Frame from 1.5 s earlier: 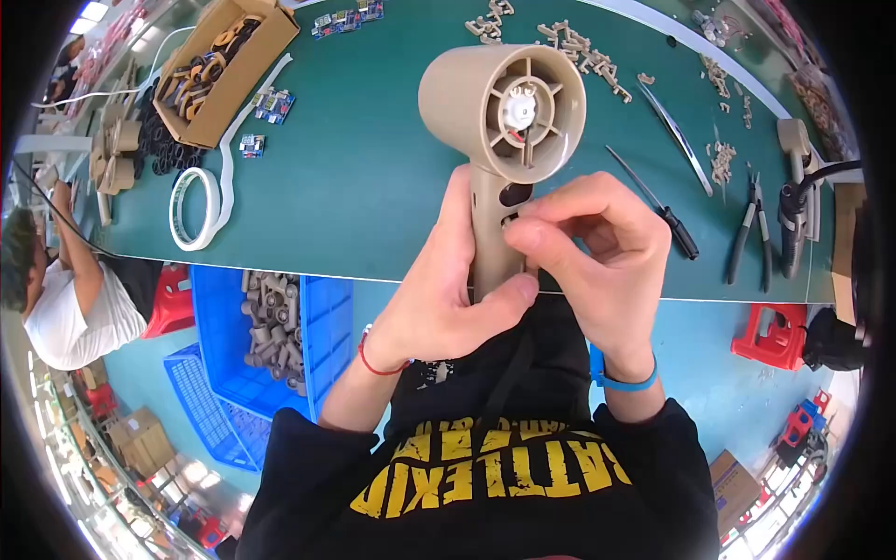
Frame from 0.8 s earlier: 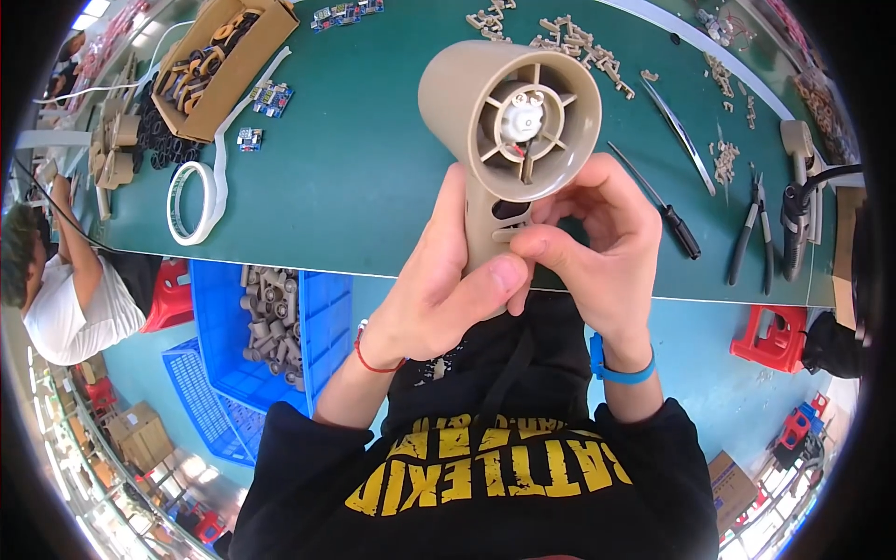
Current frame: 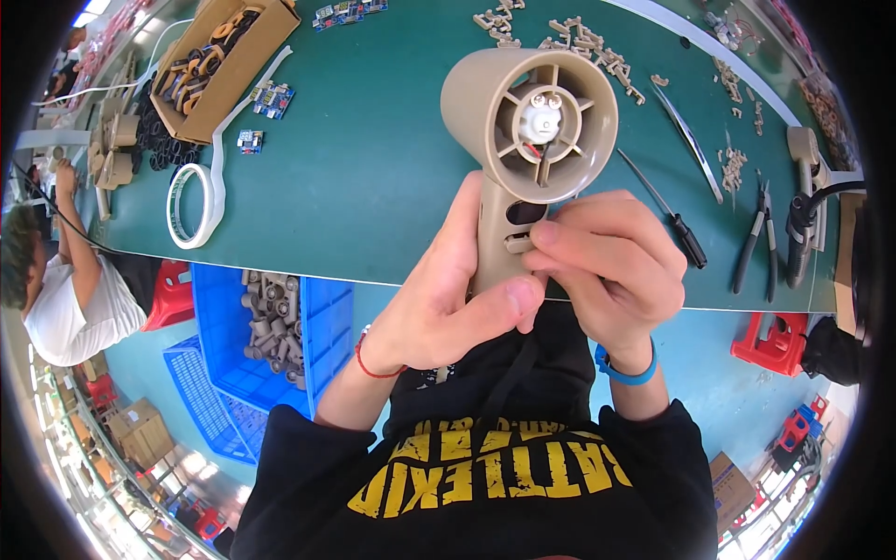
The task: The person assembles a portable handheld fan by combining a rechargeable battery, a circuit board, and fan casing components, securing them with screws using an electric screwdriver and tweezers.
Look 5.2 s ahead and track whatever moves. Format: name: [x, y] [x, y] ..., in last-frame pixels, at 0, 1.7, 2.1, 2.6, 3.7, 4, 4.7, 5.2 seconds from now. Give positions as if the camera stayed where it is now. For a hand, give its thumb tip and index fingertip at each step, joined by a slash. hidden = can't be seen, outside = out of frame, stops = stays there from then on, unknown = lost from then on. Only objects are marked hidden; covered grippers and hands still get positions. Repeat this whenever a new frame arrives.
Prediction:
beige handheld fan: [521, 179] [516, 189] [506, 180] [494, 170] [497, 172] [498, 172] [490, 170] [498, 177]
left hand: [531, 285]/[532, 184] [508, 248]/[512, 164] [503, 234]/[513, 169] [487, 209]/[518, 170] [491, 209]/[520, 168] [496, 219]/[519, 166] [483, 207]/[517, 174] [493, 224]/[520, 171]
right hand: [534, 254]/[539, 229] [542, 260]/[551, 181] [546, 258]/[541, 169] [547, 243]/[538, 168] [552, 246]/[537, 164] [553, 244]/[541, 169] [542, 245]/[531, 202] [545, 244]/[539, 192]

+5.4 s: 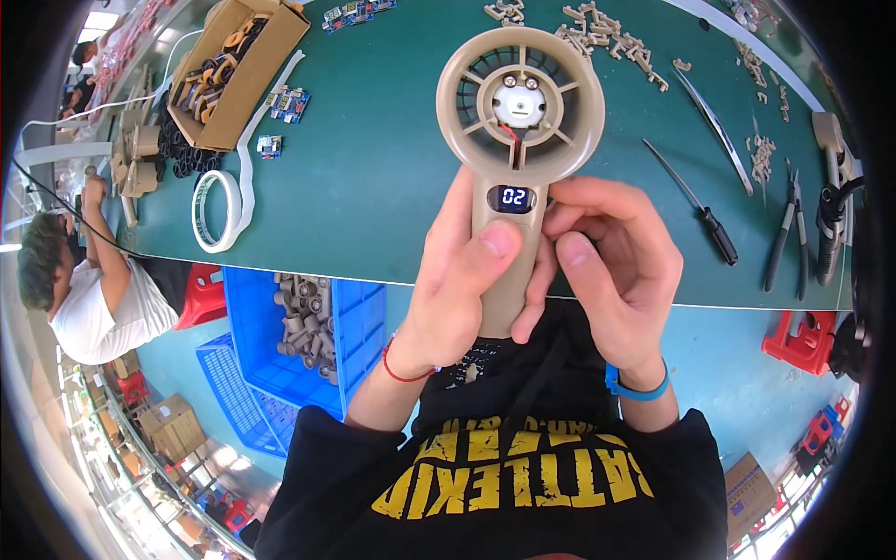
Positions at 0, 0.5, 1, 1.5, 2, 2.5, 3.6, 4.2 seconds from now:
beige handheld fan: [514, 174] [515, 175] [516, 173] [518, 172] [544, 183] [574, 362] [538, 400] [525, 370]
black electric screwdriver: [830, 231] [830, 231] [830, 231] [830, 231] [830, 231] [830, 231] hidden [813, 245]
left hand: [508, 220]/[541, 166] [536, 228]/[534, 154] [534, 225]/[536, 150] [546, 251]/[532, 148] [573, 288]/[560, 168] [514, 419]/[541, 325] [565, 415]/[550, 407] [581, 369]/[569, 359]
right hand: [569, 240]/[558, 187] [567, 244]/[556, 188] [568, 240]/[557, 184] [563, 240]/[556, 191] [563, 231]/[573, 205] [664, 392]/[728, 216] unknown

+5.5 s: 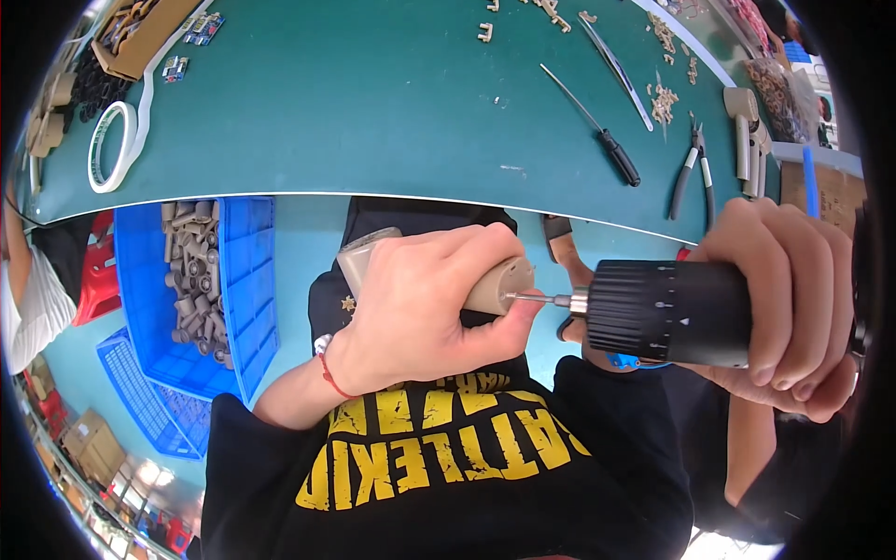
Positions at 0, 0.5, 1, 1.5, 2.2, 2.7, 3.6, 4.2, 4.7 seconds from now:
beige handheld fan: [469, 283] [472, 291] [479, 295] [446, 266] [435, 220] [450, 262] [480, 267] [463, 281] [468, 302]
black electric screwdriver: [714, 314] [699, 307] [687, 315] [684, 106] [757, 190] [763, 186] [741, 260] [697, 278] [683, 300]
left hand: [511, 296]/[507, 266] [525, 302]/[501, 285] [522, 308]/[500, 288] [491, 270]/[464, 261] [503, 225]/[507, 207] [488, 257]/[481, 244] [528, 288]/[518, 228] [494, 289]/[481, 272] [510, 308]/[482, 294]
right hand: [831, 404]/[814, 366] [811, 460]/[826, 404] [777, 400]/[805, 335] [686, 65]/[703, 39] [799, 198]/[806, 157] [700, 200]/[717, 146] [801, 273]/[813, 232] [787, 335]/[805, 280] [765, 388]/[790, 328]

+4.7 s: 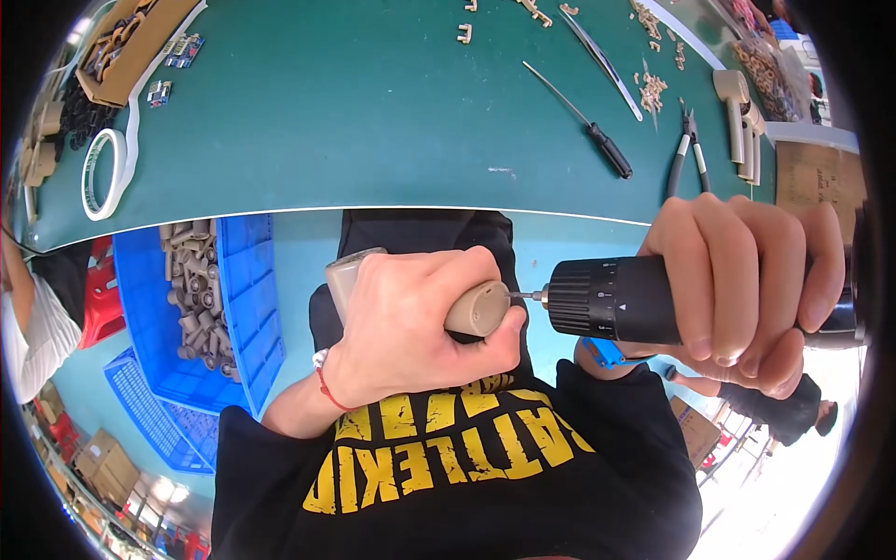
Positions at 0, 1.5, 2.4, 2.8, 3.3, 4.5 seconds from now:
beige handheld fan: [466, 308] [756, 223] [750, 92] [766, 116] stops
beige handheld fan: hidden [765, 113] [765, 113] [758, 100] [766, 100] [765, 134]
black electric screwdriver: [686, 300] [724, 141] stops
left hand: [510, 311]/[480, 299] [633, 343]/[657, 352] [531, 193]/[552, 179] stops
right hand: [772, 387]/[796, 324] [724, 265]/[688, 235] [714, 120]/[728, 116] [719, 127]/[733, 117] [737, 118]/[750, 118] [734, 130]/[757, 139]

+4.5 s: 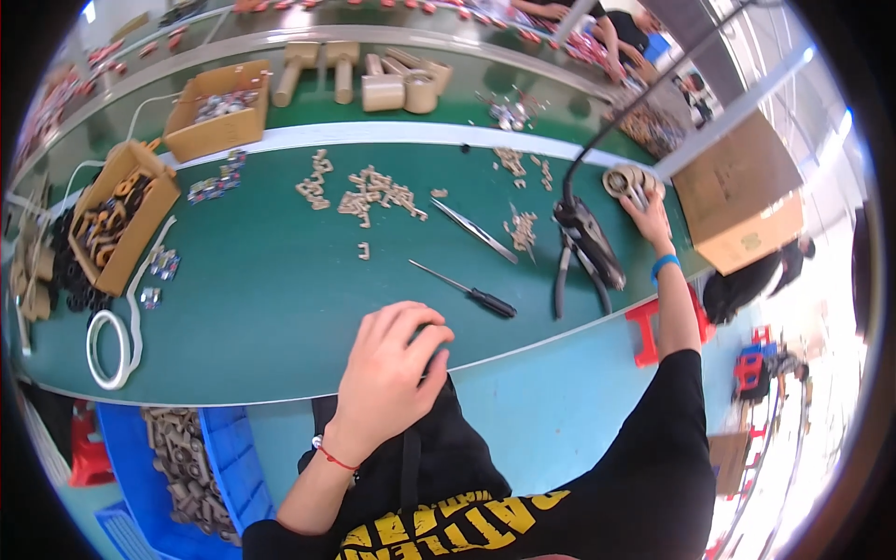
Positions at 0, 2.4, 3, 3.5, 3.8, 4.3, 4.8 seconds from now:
beige handheld fan: [640, 192] [258, 177] [300, 297] [355, 298] [355, 303] [356, 308] [349, 310]
right hand: [621, 200]/[645, 191] [393, 127]/[368, 112] [415, 270]/[358, 305] [395, 282]/[344, 329] [373, 312]/[338, 328] [358, 343]/[338, 331] [381, 308]/[334, 327]

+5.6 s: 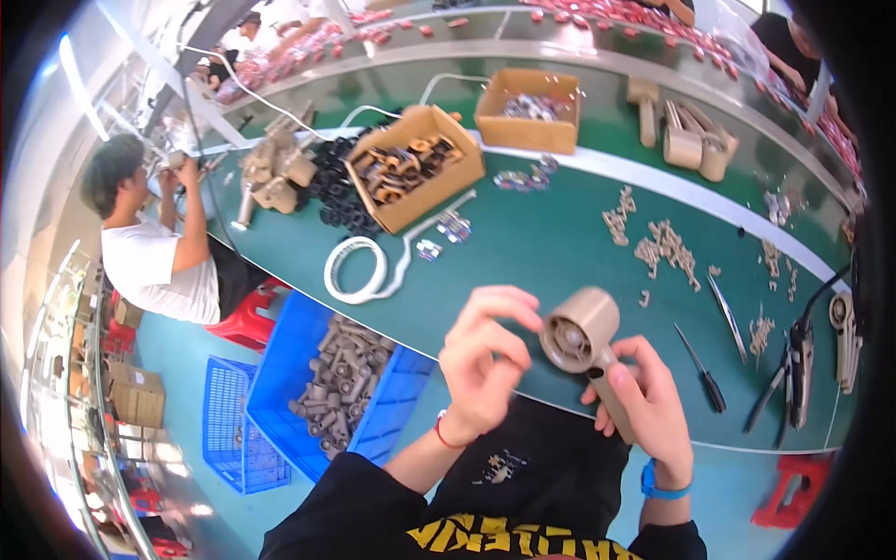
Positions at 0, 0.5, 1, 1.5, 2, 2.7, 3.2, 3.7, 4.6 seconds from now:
beige handheld fan: [595, 353] [626, 378] [577, 457] [570, 462] [571, 456] [563, 466] [562, 465] [565, 444] [602, 437]
black electric screwdriver: [799, 371] [799, 371] [799, 371] [829, 386] [720, 440] [691, 446] [691, 444] [722, 428] [751, 428]
left hand: [524, 358]/[529, 361] [611, 402]/[621, 358] [572, 510]/[588, 479] [592, 487]/[586, 478] [594, 473]/[579, 462] [593, 480]/[581, 461] [595, 477]/[577, 458] [590, 453]/[586, 437] [632, 459]/[628, 440]
right hand: [616, 358]/[595, 364] [645, 409]/[637, 373] [788, 390]/[818, 350] [834, 377]/[829, 349] [818, 384]/[796, 326] [792, 432]/[777, 400] [748, 462]/[765, 422] [817, 406]/[796, 388] unknown

